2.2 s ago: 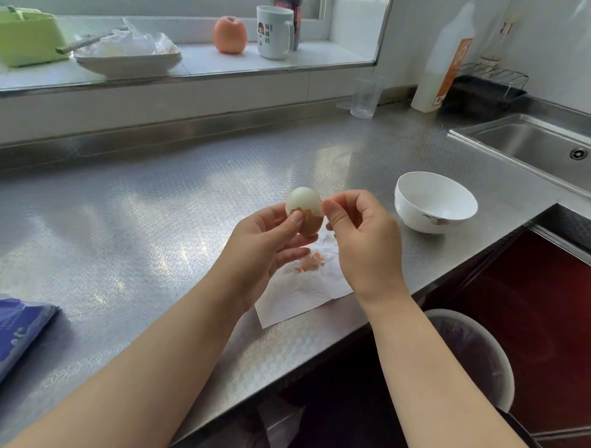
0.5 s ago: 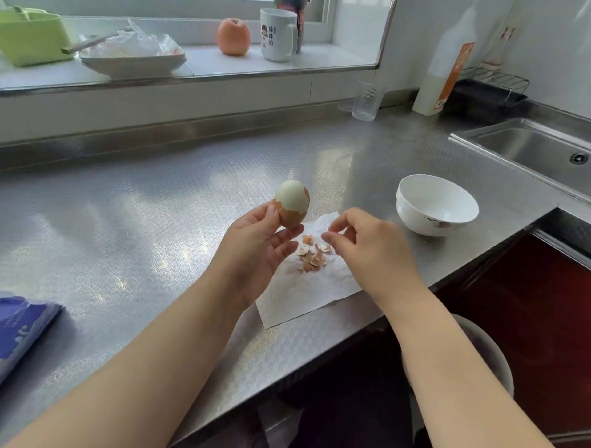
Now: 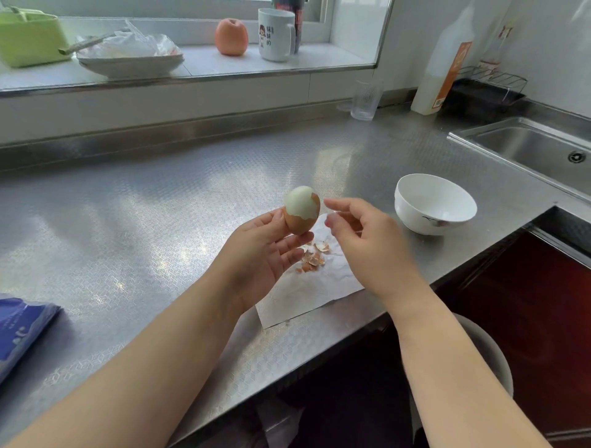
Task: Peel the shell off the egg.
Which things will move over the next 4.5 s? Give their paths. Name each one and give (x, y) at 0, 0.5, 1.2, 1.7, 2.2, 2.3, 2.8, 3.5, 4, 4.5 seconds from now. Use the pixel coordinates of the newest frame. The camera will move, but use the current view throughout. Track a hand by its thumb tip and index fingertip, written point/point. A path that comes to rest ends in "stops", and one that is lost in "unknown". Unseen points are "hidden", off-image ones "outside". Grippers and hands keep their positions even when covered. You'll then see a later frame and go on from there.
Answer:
boiled egg: (301, 209) (308, 209) (305, 207) (295, 200) (297, 198) (297, 197) (307, 200) (310, 202) (309, 206) (302, 195)
eggshell strip: hidden hidden (337, 209) (325, 246) (319, 267) (319, 267) (319, 267) hidden hidden hidden
left hand: (288, 212)/(306, 212) (310, 225)/(314, 211) (295, 220)/(312, 215) (287, 212)/(302, 207) (286, 211)/(294, 200) (287, 211)/(297, 201) (295, 212)/(312, 207) (315, 221)/(304, 206) (309, 226)/(297, 204) (297, 215)/(300, 201)
right hand: (332, 212)/(323, 197) (329, 201)/(324, 199) (355, 196)/(344, 198) (329, 218)/(334, 205) (327, 241)/(328, 240) (333, 245)/(332, 241) (326, 207)/(320, 193) (330, 205)/(322, 205) (340, 210)/(330, 212) (329, 212)/(326, 212)

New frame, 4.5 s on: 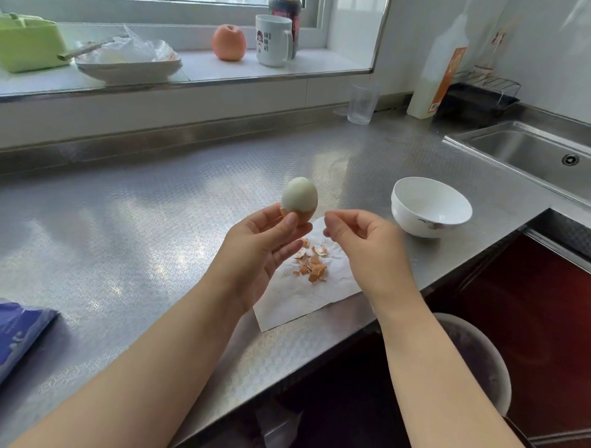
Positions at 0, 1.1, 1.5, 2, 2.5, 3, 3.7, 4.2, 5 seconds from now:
boiled egg: (299, 199) (305, 224) (302, 225) (293, 211) (300, 214) (296, 224) stops
left hand: (294, 218)/(298, 205) (308, 213)/(315, 210) (305, 223)/(315, 212) (294, 215)/(295, 195) (304, 222)/(301, 203) (295, 214)/(296, 210) (311, 229)/(301, 201) (317, 227)/(304, 200) (296, 216)/(294, 197)
right hand: (326, 215)/(324, 215) (325, 217)/(323, 208) (325, 210)/(327, 212) (330, 223)/(331, 216) (308, 216)/(316, 209) (319, 222)/(321, 220) (313, 215)/(310, 228) (311, 219)/(310, 233) (329, 220)/(323, 222)

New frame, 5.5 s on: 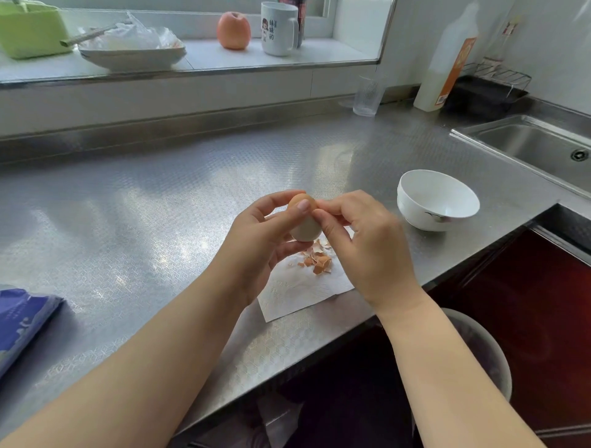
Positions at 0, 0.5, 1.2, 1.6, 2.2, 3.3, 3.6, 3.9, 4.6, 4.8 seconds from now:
boiled egg: (304, 218) (305, 217) (305, 220) (305, 229) (306, 232) (307, 233) (305, 237) (306, 238) (299, 219) (302, 222)
left hand: (309, 205)/(308, 195) (305, 205)/(311, 197) (303, 207)/(307, 199) (308, 206)/(314, 208) (309, 210)/(317, 213) (307, 207)/(320, 213) (308, 204)/(323, 219) (310, 205)/(323, 221) (290, 200)/(305, 199) (302, 200)/(315, 201)
right hand: (320, 209)/(319, 207) (339, 205)/(336, 205) (312, 214)/(311, 198) (321, 209)/(322, 205) (327, 209)/(330, 210) (322, 218)/(317, 206) (324, 226)/(314, 204) (328, 217)/(324, 205) (335, 221)/(328, 208) (328, 213)/(322, 194)

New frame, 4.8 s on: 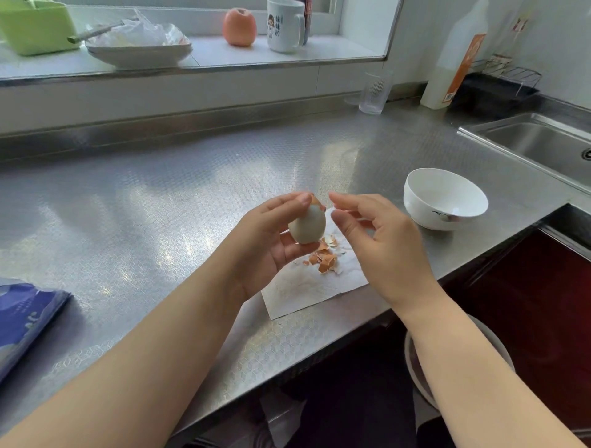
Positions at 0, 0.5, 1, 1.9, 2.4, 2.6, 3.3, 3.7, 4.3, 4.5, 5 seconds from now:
boiled egg: (307, 220) (314, 230) (312, 232) (312, 222) (311, 228) (313, 231) (307, 220) (312, 223) (311, 229) (312, 228) (307, 217)
left hand: (308, 198)/(321, 199) (319, 210)/(326, 212) (318, 211)/(329, 217) (308, 208)/(317, 206) (312, 210)/(320, 211) (315, 212)/(323, 213) (299, 206)/(309, 199) (309, 206)/(317, 206) (316, 211)/(319, 211) (315, 210)/(322, 209) (299, 203)/(313, 197)
right hand: (334, 211)/(328, 191) (331, 211)/(327, 206) (331, 215)/(327, 208) (347, 231)/(331, 225) (323, 218)/(321, 207) (329, 214)/(326, 206) (341, 222)/(336, 212) (343, 214)/(329, 198) (329, 209)/(328, 210) (334, 207)/(333, 209) (361, 199)/(352, 204)

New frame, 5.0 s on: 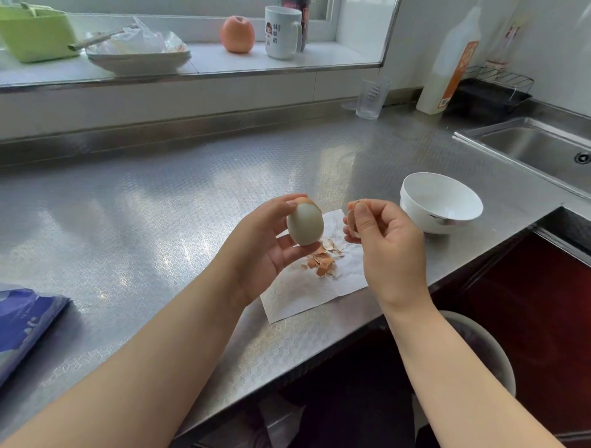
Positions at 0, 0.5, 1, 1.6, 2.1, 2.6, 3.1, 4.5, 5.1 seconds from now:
boiled egg: (305, 222) (309, 228) (306, 236) (306, 227) (310, 228) (313, 236) (308, 229) (314, 237) (310, 232)
left hand: (297, 208)/(310, 202) (308, 208)/(320, 210) (314, 215)/(317, 219) (309, 212)/(318, 211) (305, 212)/(318, 213) (316, 216)/(325, 217) (307, 213)/(316, 212) (314, 219)/(318, 216) (305, 215)/(317, 212)
right hand: (358, 203)/(349, 209) (319, 216)/(315, 203) (321, 217)/(321, 218) (353, 215)/(349, 218) (333, 219)/(324, 201) (328, 215)/(324, 214) (352, 206)/(343, 207) (332, 212)/(330, 215) (344, 230)/(333, 222)

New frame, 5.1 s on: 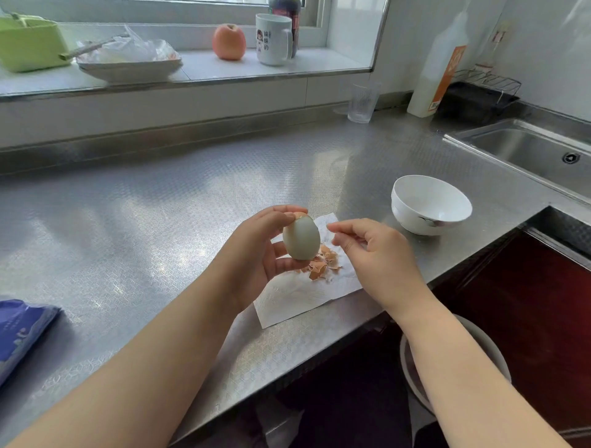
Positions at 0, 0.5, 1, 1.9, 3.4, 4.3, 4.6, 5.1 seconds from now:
boiled egg: (301, 236) (307, 245) (308, 249) (313, 240) (310, 237) (307, 232) (312, 234) (312, 234)
left hand: (296, 219)/(308, 217) (308, 225)/(313, 225) (310, 228)/(319, 229) (312, 231)/(317, 214) (310, 230)/(320, 213) (300, 228)/(311, 202) (309, 234)/(322, 222) (324, 235)/(324, 211)
right hand: (335, 233)/(325, 226) (310, 228)/(307, 217) (321, 221)/(322, 226) (323, 218)/(322, 205) (322, 220)/(320, 213) (334, 224)/(329, 224) (324, 223)/(319, 203) (332, 218)/(328, 212)

